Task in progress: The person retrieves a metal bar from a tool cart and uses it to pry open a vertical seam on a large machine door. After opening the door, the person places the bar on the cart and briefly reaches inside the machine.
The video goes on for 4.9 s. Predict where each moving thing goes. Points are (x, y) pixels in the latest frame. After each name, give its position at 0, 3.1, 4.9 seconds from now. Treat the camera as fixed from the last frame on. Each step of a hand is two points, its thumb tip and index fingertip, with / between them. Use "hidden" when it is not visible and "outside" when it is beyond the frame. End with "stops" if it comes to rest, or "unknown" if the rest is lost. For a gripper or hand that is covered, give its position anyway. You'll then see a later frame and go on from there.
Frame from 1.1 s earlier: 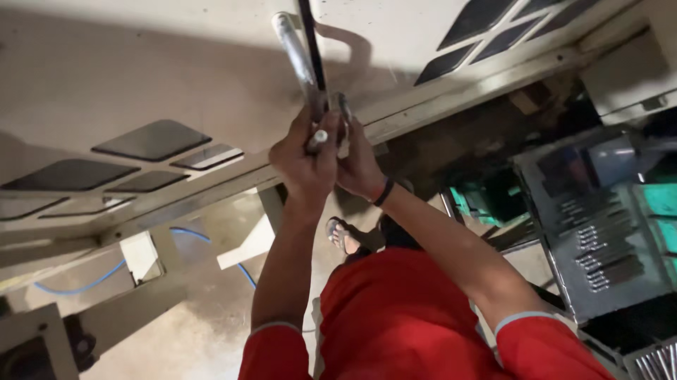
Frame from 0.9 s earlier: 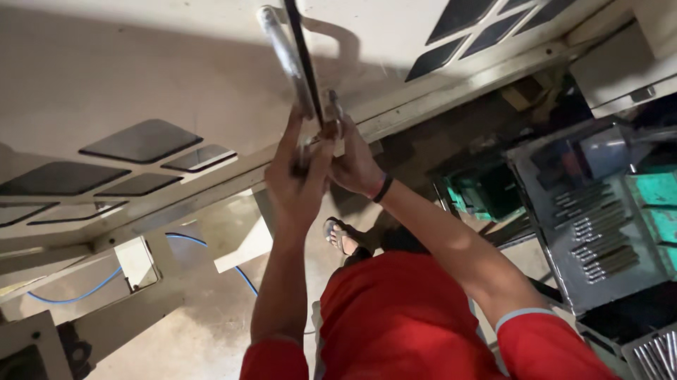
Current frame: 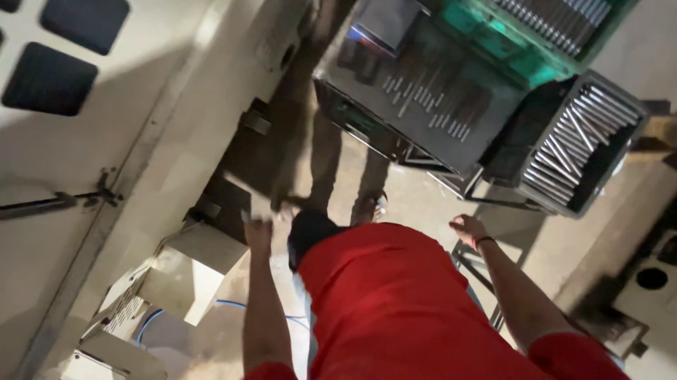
left hand: (273, 210)/(266, 208) (369, 101)/(378, 86) (249, 230)/(242, 230)
right hand: (439, 217)/(443, 215) (401, 299)/(407, 297) outside

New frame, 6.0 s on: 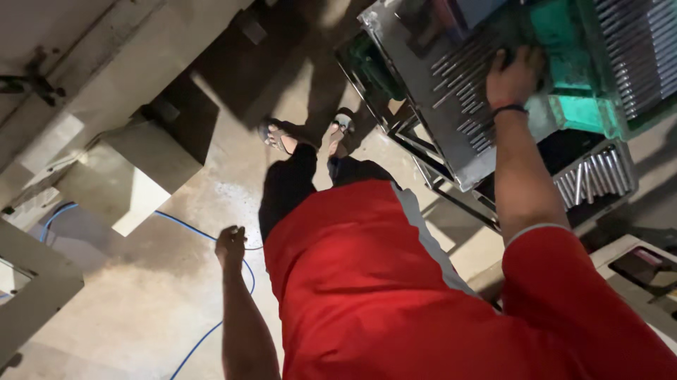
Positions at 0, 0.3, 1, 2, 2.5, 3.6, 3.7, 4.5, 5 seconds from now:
row of steel rods: (475, 90) (473, 92) (479, 91) (472, 84) (472, 85) (489, 94) (489, 97) (475, 87) (472, 92)
left hand: (247, 216)/(237, 214) (259, 246)/(266, 241) (231, 199)/(221, 197) (244, 213)/(236, 211) (239, 206)/(232, 204) (244, 203)/(238, 201) (243, 204)/(237, 202) (241, 203)/(234, 201) (248, 211)/(241, 209)
right hand: (500, 39)/(521, 33) (496, 49)/(508, 48) (469, 31)/(494, 12) (498, 40)/(520, 35) (492, 54)/(503, 55) (429, 93)/(451, 61) (432, 96)/(459, 66) (504, 85)/(530, 80) (508, 86)/(512, 86)

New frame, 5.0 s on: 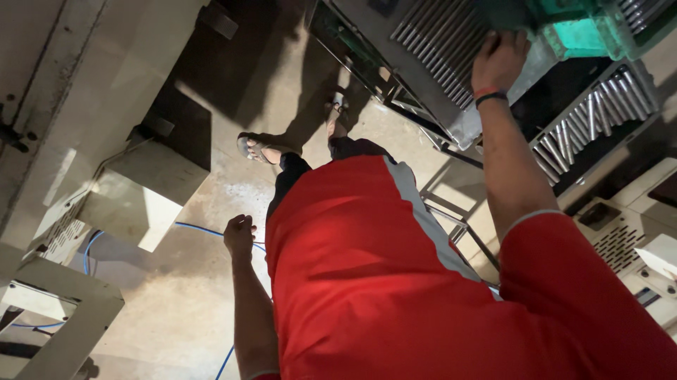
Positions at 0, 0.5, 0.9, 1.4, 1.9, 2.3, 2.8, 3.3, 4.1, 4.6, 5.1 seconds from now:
short steel rod: hidden (499, 78) (499, 86) (507, 91) (492, 34) (107, 50) outside outside outside outside outside
left hand: (251, 210)/(245, 209) (246, 208)/(240, 207) (244, 198)/(238, 196) (259, 204)/(253, 203) (211, 203)/(199, 202) outside outside outside outside outside outside
right hand: (493, 28)/(498, 27) (502, 63)/(521, 52) (492, 74)/(509, 64) (492, 76)/(500, 77) (481, 16)/(487, 6) (72, 56)/(32, 21) outside outside outside outside outside

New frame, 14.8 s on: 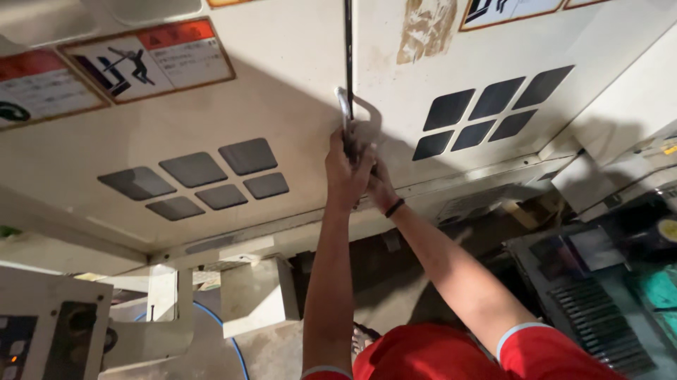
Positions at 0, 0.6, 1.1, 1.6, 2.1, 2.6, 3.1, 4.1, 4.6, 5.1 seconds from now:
short steel rod: (372, 168) (367, 170) (360, 180) (352, 178) (354, 181) (372, 177) (376, 175) (366, 176) (368, 173) (366, 168)
left hand: (372, 146)/(352, 125) (369, 149)/(347, 128) (360, 153)/(336, 135) (351, 147)/(329, 134) (357, 151)/(339, 135) (373, 155)/(354, 132) (374, 150)/(351, 128) (365, 148)/(344, 129) (365, 142)/(349, 125) (363, 134)/(349, 131)
right hand: (358, 165)/(356, 144) (353, 168)/(348, 151) (348, 182)/(338, 169) (341, 184)/(330, 165) (341, 177)/(333, 164) (358, 177)/(356, 158) (359, 176)/(356, 157) (352, 178)/(348, 161) (353, 175)/(350, 151) (351, 171)/(347, 150)

